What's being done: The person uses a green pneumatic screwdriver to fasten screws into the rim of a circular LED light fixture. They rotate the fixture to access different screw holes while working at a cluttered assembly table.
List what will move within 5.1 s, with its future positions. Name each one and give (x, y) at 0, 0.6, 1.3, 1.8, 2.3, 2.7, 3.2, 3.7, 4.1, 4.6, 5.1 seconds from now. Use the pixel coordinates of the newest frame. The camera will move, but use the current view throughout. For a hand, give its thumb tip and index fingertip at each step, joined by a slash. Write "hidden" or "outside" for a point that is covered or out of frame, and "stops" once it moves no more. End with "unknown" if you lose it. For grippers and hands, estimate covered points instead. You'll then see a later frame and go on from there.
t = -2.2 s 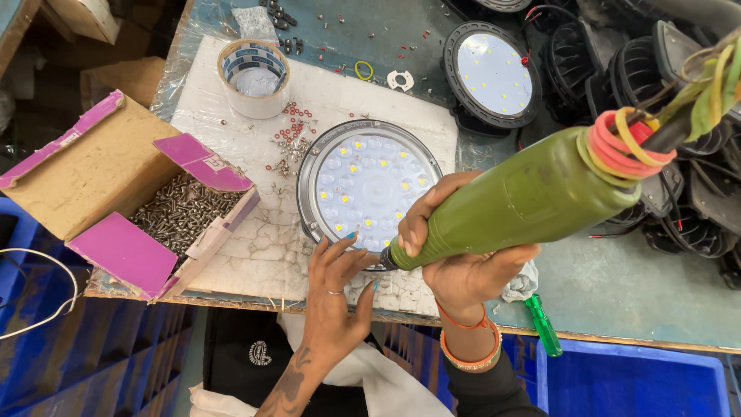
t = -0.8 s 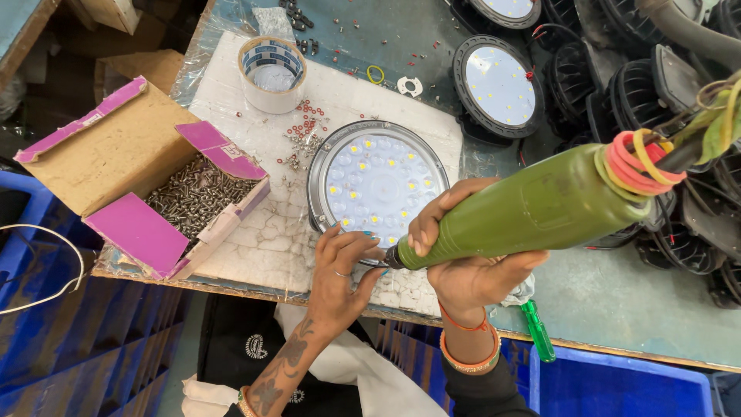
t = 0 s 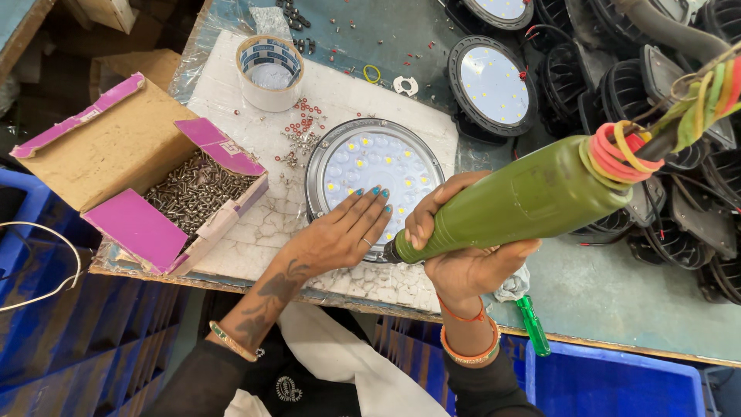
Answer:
green pneumatic screwdriver: (521, 199) (512, 238) (591, 202) (575, 204) (512, 221) (520, 228) (537, 206) (534, 196) (530, 193) (530, 199) (565, 220)
round LED light fixture with silver rim: (375, 189) (377, 187) (377, 189) (376, 188) (364, 190) (352, 193) (379, 188) stops
left hand: (368, 233)/(382, 207) (367, 233)/(383, 207) (385, 270)/(384, 250) (382, 263)/(382, 255) (358, 264)/(363, 258) (349, 271)/(350, 264) (376, 259)/(378, 250) (379, 255)/(381, 248) (380, 266)/(390, 219) (373, 235)/(395, 209) (373, 234)/(393, 209)
right hand: (553, 250)/(450, 201) (541, 283)/(440, 225) (655, 261)/(509, 215) (627, 255)/(488, 214) (555, 268)/(456, 222) (572, 285)/(464, 230) (570, 254)/(464, 202) (575, 244)/(466, 197) (565, 235)/(462, 197) (554, 231)/(459, 204) (595, 266)/(480, 224)

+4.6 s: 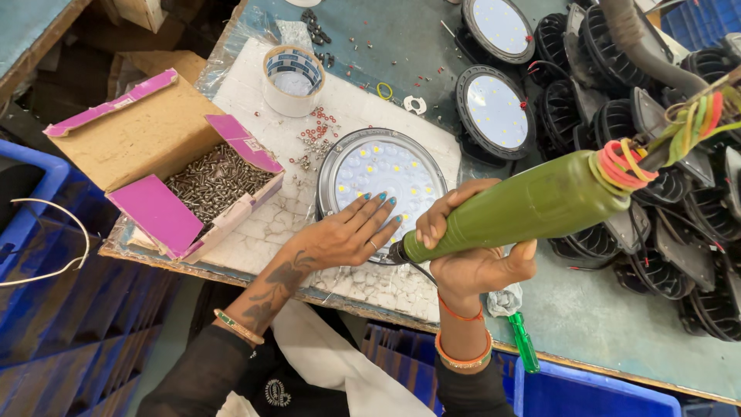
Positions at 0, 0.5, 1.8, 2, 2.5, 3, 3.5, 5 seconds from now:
green pneumatic screwdriver: (523, 204) (554, 223) (583, 225) (589, 234) (579, 237) (578, 192) (533, 166) (590, 194)
small silver screw: hidden hidden hidden hidden hidden (368, 257) (374, 257) (390, 254)
left hand: (373, 237)/(396, 214) (373, 237)/(394, 213) (358, 277)/(367, 261) (340, 269)/(356, 236) (390, 266)/(394, 235) (358, 265)/(359, 250) (364, 267)/(366, 256) (378, 260)/(385, 251)
right hand: (544, 233)/(459, 207) (579, 264)/(477, 226) (632, 271)/(519, 224) (657, 282)/(544, 222) (635, 282)/(528, 228) (600, 230)/(493, 201) (567, 200)/(471, 172) (631, 248)/(511, 184)

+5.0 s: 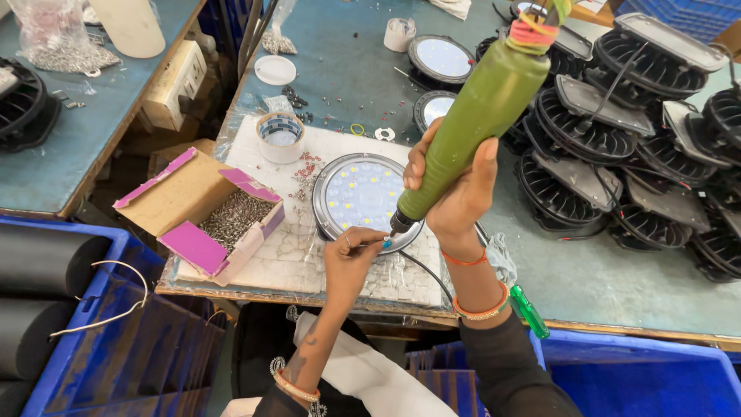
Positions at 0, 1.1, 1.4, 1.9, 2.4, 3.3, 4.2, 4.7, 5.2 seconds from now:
green pneumatic screwdriver: (472, 125) (448, 141) (445, 143) (447, 147) (435, 154) (427, 152) (427, 158) (431, 158) (450, 168)
left hand: (382, 245)/(385, 235) (380, 248)/(380, 239) (378, 248)/(378, 239) (382, 248)/(381, 238) (367, 263)/(380, 242) (372, 264)/(377, 240) (360, 246)/(379, 213) (364, 228)/(373, 205) (364, 230)/(369, 207)
right hand: (503, 146)/(432, 139) (470, 154)/(411, 152) (467, 159)/(410, 154) (466, 166)/(412, 156) (448, 170)/(405, 158) (440, 167)/(400, 158) (437, 176)/(399, 166) (447, 182)/(403, 168) (467, 188)/(415, 179)

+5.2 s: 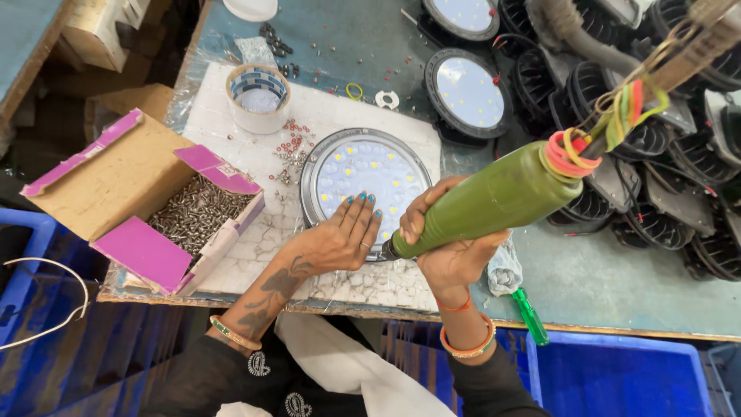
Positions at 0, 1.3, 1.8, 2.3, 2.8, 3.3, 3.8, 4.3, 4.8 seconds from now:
green pneumatic screwdriver: (490, 202) (476, 225) (475, 213) (475, 198) (580, 174) (586, 175) (577, 178) (549, 182) (550, 185)
round LED light fixture with silver rim: (366, 193) (364, 200) (366, 203) (364, 208) (366, 206) (366, 243) (385, 238) (380, 245) (380, 245)
left hand: (360, 235)/(368, 210) (365, 240)/(372, 211) (365, 244)/(373, 214) (365, 261)/(376, 215) (398, 247)/(400, 200) (348, 288)/(385, 260) (374, 299)/(378, 250) (231, 207)/(226, 198) (199, 202)/(205, 201)
right hand: (513, 238)/(437, 201) (498, 261)/(431, 211) (495, 256)/(429, 209) (514, 229)/(437, 189) (630, 212)/(522, 177) (629, 213)/(540, 171) (607, 215)/(524, 172) (576, 214)/(502, 181) (578, 217)/(498, 181)

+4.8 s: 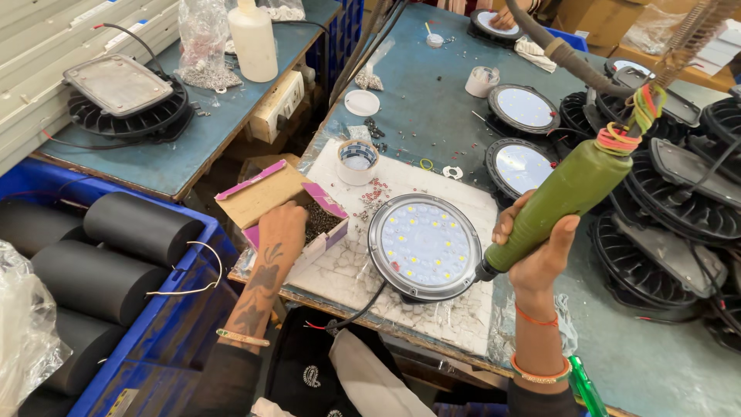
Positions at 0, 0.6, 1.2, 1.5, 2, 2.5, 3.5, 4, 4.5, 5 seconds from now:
green pneumatic screwdriver: (560, 203) (561, 204) (564, 203) (562, 189) (540, 178) (533, 179) (491, 210) (487, 210) (480, 206) (482, 203)
round LED light fixture with silver rim: (425, 246) (425, 246) (425, 246) (425, 246) (425, 246) (425, 246) (423, 236) (422, 232) stops
small silver screw: hidden hidden hidden (392, 257) (426, 277) (427, 277) hidden hidden hidden hidden
left hand: (298, 222)/(302, 223) (295, 220)/(299, 216) (314, 207)/(315, 205) (382, 261)/(382, 246) (418, 282)/(417, 270) (418, 282)/(424, 271) (406, 305)/(418, 285) (406, 302)/(418, 281) (409, 296)/(412, 282) (409, 295)/(412, 281)
right hand: (581, 223)/(523, 205) (586, 225)/(525, 209) (591, 225)/(526, 209) (598, 214)/(515, 200) (571, 206)/(489, 191) (564, 206)/(484, 192) (508, 231)/(456, 212) (500, 235)/(453, 214) (490, 228)/(449, 212) (492, 226)/(448, 209)

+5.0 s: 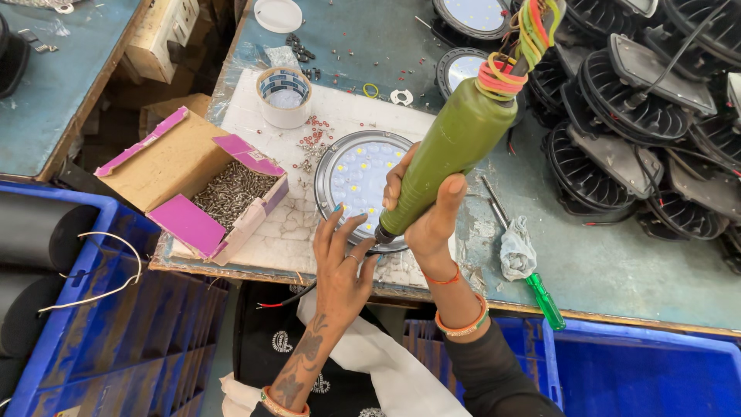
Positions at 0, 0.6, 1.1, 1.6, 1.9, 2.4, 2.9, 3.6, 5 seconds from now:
green pneumatic screwdriver: (448, 153) (444, 152) (446, 154) (448, 157) (452, 159) (457, 155) (459, 161) (488, 134) (534, 127)
left hand: (373, 258)/(373, 243) (376, 259)/(374, 243) (375, 259)/(370, 234) (372, 255)/(372, 240) (374, 257)/(373, 234) (375, 258)/(376, 243) (376, 261)/(377, 244) (359, 234)/(367, 225) (352, 258)/(355, 229)
right hand: (464, 184)/(407, 162) (458, 180)/(406, 160) (462, 184)/(408, 163) (470, 186)/(410, 166) (477, 187)/(414, 168) (486, 182)/(418, 168) (485, 191)/(418, 177) (505, 174)/(431, 157) (567, 159)/(486, 154)

